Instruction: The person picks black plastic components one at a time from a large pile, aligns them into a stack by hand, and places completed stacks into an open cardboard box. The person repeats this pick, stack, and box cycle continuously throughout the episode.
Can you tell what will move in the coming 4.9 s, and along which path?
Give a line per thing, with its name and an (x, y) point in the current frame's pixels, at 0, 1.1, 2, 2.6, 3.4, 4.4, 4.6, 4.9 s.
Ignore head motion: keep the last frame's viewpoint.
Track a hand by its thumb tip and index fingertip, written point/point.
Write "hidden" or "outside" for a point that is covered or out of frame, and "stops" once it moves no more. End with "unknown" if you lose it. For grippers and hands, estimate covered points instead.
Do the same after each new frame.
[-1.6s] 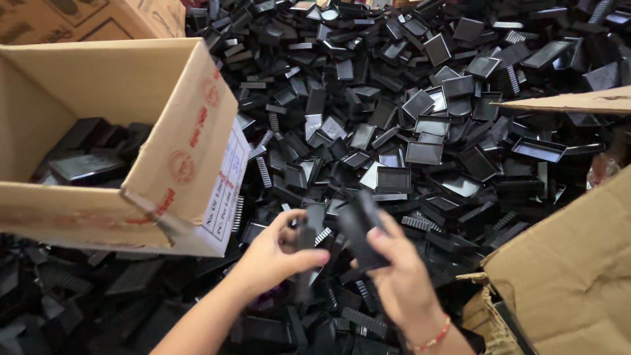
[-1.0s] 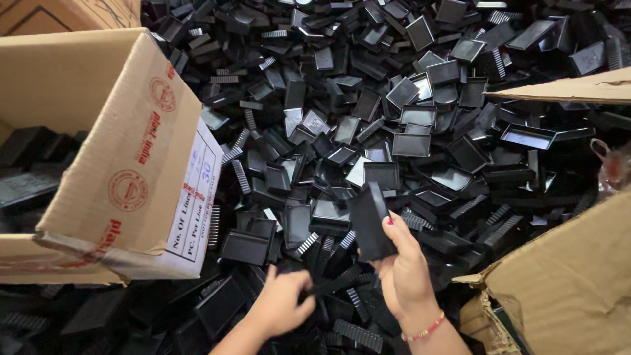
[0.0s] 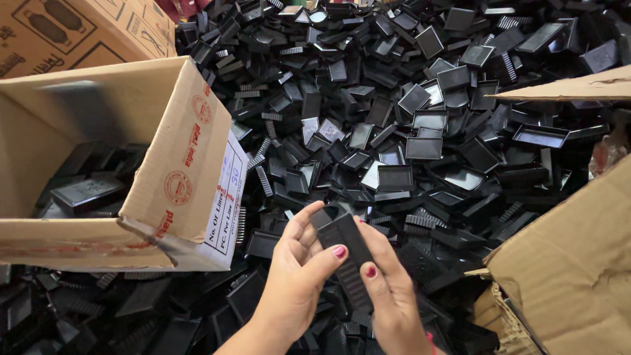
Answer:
black plastic case half: (351, 260) (336, 278) hidden hidden hidden hidden hidden hidden
black plastic case half: (338, 262) (327, 286) hidden hidden hidden hidden hidden hidden
black plastic case half: hidden hidden (339, 291) (325, 288) (335, 247) (329, 258) (319, 262) (296, 296)
black plastic case half: hidden hidden hidden (302, 291) (317, 272) (321, 263) (313, 265) (291, 300)
left hand: (339, 250)/(323, 204) (337, 286)/(296, 248) (297, 276)/(303, 267) (296, 282)/(296, 281) (305, 256)/(312, 229) (320, 253)/(307, 228) (307, 247)/(297, 233) (291, 289)/(258, 275)
right hand: (369, 262)/(356, 223) (338, 316)/(332, 274) (335, 317)/(342, 291) (337, 287)/(342, 280) (339, 259)/(335, 234) (351, 273)/(336, 236) (327, 287)/(326, 243) (308, 316)/(294, 275)

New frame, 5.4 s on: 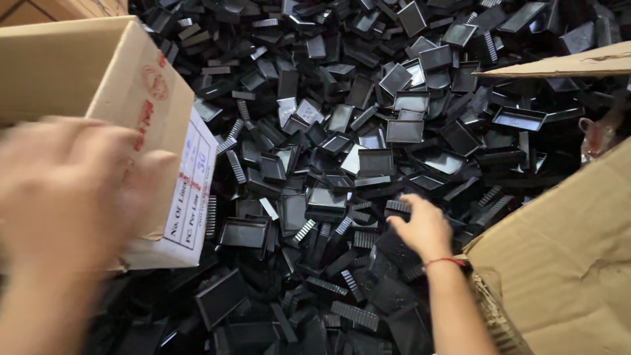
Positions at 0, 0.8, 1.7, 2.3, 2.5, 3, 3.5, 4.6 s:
black plastic case half: (402, 251) (324, 199) (288, 239) (301, 241) (291, 240) (253, 301) hidden hidden
black plastic case half: hidden (322, 261) (285, 285) (284, 248) (279, 244) (242, 309) hidden hidden
black plastic case half: hidden hidden (344, 239) (344, 239) (344, 239) (344, 239) (345, 241) (248, 276)
left hand: (172, 171)/(140, 162) (301, 253)/(309, 255) (276, 247)/(302, 240) (288, 260)/(269, 200) (292, 260)/(273, 204) (219, 297)/(179, 263) (271, 262)/(252, 231) (231, 247)/(259, 247)
right hand: (385, 219)/(397, 197) (344, 210)/(345, 197) (296, 281)/(291, 217) (309, 259)/(298, 217) (300, 270)/(293, 221) (288, 313)/(282, 260) (350, 261)/(353, 241) (324, 267)/(327, 222)

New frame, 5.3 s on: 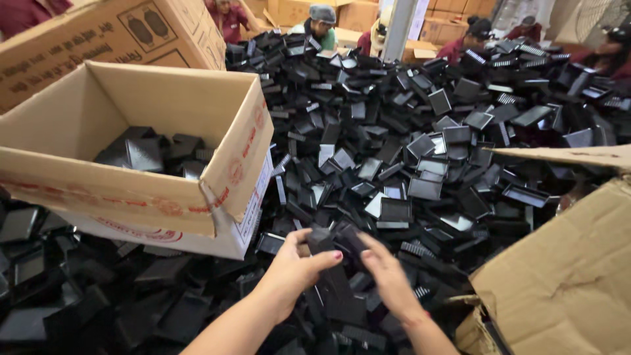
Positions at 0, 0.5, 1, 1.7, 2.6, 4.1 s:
black plastic case half: (327, 261) (348, 247) (361, 257) (352, 272) hidden hidden
black plastic case half: (355, 247) (367, 256) (374, 261) (359, 270) hidden hidden
black plastic case half: hidden hidden hidden hidden (346, 306) (323, 273)
left hand: (340, 254)/(319, 230) (359, 271)/(347, 223) (368, 279)/(356, 228) (352, 257)/(333, 223) (322, 254)/(313, 232) (330, 258)/(335, 264)
right hand: (365, 262)/(358, 244) (380, 284)/(375, 248) (387, 294)/(381, 249) (348, 306)/(355, 267) (347, 318)/(356, 292) (352, 273)/(361, 261)

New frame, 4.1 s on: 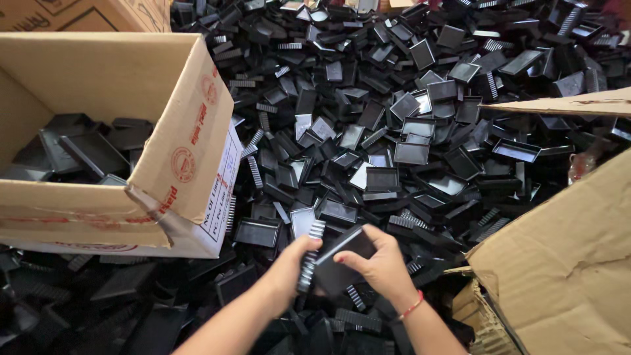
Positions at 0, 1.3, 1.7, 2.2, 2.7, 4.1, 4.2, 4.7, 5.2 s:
black plastic case half: (310, 256) (328, 234) (343, 243) (330, 259) hidden hidden hidden hidden hidden
black plastic case half: (344, 261) (350, 242) (365, 236) (340, 255) hidden hidden hidden hidden hidden
black plastic case half: hidden hidden hidden hidden hidden (301, 248) (305, 247) (290, 235) (319, 258)
black plastic case half: hidden hidden hidden hidden hidden hidden hidden (325, 262) (333, 249)
left hand: (315, 241)/(322, 244) (338, 254)/(322, 194) (355, 267)/(337, 199) (351, 271)/(313, 213) (164, 162)/(119, 118) (319, 253)/(291, 225) (323, 256)/(296, 228) (308, 244)/(276, 224) (325, 267)/(309, 217)
right hand: (340, 254)/(349, 240) (367, 268)/(355, 221) (382, 265)/(376, 217) (329, 286)/(335, 244) (342, 243)/(344, 225) (312, 275)/(301, 259) (317, 263)/(308, 242) (346, 255)/(350, 257) (350, 275)/(334, 235)

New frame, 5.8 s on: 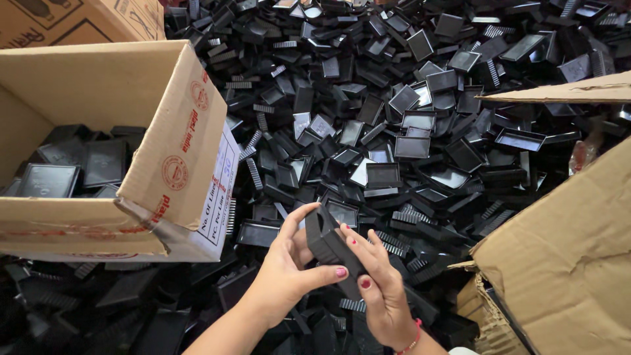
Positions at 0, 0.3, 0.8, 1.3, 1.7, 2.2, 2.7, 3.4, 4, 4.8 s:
black plastic case half: hidden hidden hidden (334, 261) (294, 216) (277, 236) (286, 230) (319, 258) (324, 258) hidden
black plastic case half: hidden hidden hidden hidden hidden hidden (333, 272) (337, 250) (334, 254) hidden
left hand: (339, 276)/(318, 208) (327, 260)/(305, 207) (176, 133)/(95, 83) (312, 255)/(293, 226) (321, 227)/(278, 192) (271, 221)/(252, 186) (282, 210)/(260, 185) (323, 254)/(307, 217) (330, 264)/(311, 217) (256, 225)/(245, 209)
right hand: (363, 277)/(349, 237) (332, 287)/(336, 245) (354, 242)/(353, 227) (346, 272)/(350, 259) (335, 254)/(326, 243) (299, 255)/(300, 246) (333, 276)/(332, 274) (349, 262)/(331, 224) (330, 287)/(343, 241) (308, 317)/(283, 296)

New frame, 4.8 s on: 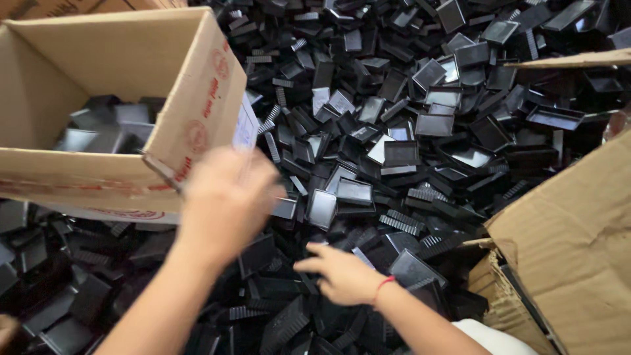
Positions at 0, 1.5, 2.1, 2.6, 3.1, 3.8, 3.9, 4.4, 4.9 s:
black plastic case half: hidden (349, 208) (351, 217) (276, 193) hidden hidden hidden hidden hidden
black plastic case half: hidden (335, 220) (341, 222) (268, 201) hidden hidden hidden hidden hidden
black plastic case half: hidden hidden hidden hidden hidden hidden hidden (280, 244) (334, 189)
black plastic case half: hidden hidden hidden hidden hidden hidden (344, 260) (325, 217) (345, 182)
left hand: (274, 191)/(263, 175) (339, 223)/(323, 171) (340, 227)/(322, 173) (276, 186)/(230, 151) (272, 218)/(277, 210) (287, 293)/(286, 276) (283, 294)/(285, 281) (291, 227)/(287, 223) (362, 189)/(299, 149)
right hand: (321, 286)/(298, 265) (364, 230)/(356, 190) (349, 255)/(358, 198) (355, 244)/(367, 194) (333, 259)/(331, 242) (347, 282)/(348, 260) (350, 278)/(350, 268) (340, 222)/(335, 220) (345, 238)/(343, 202)

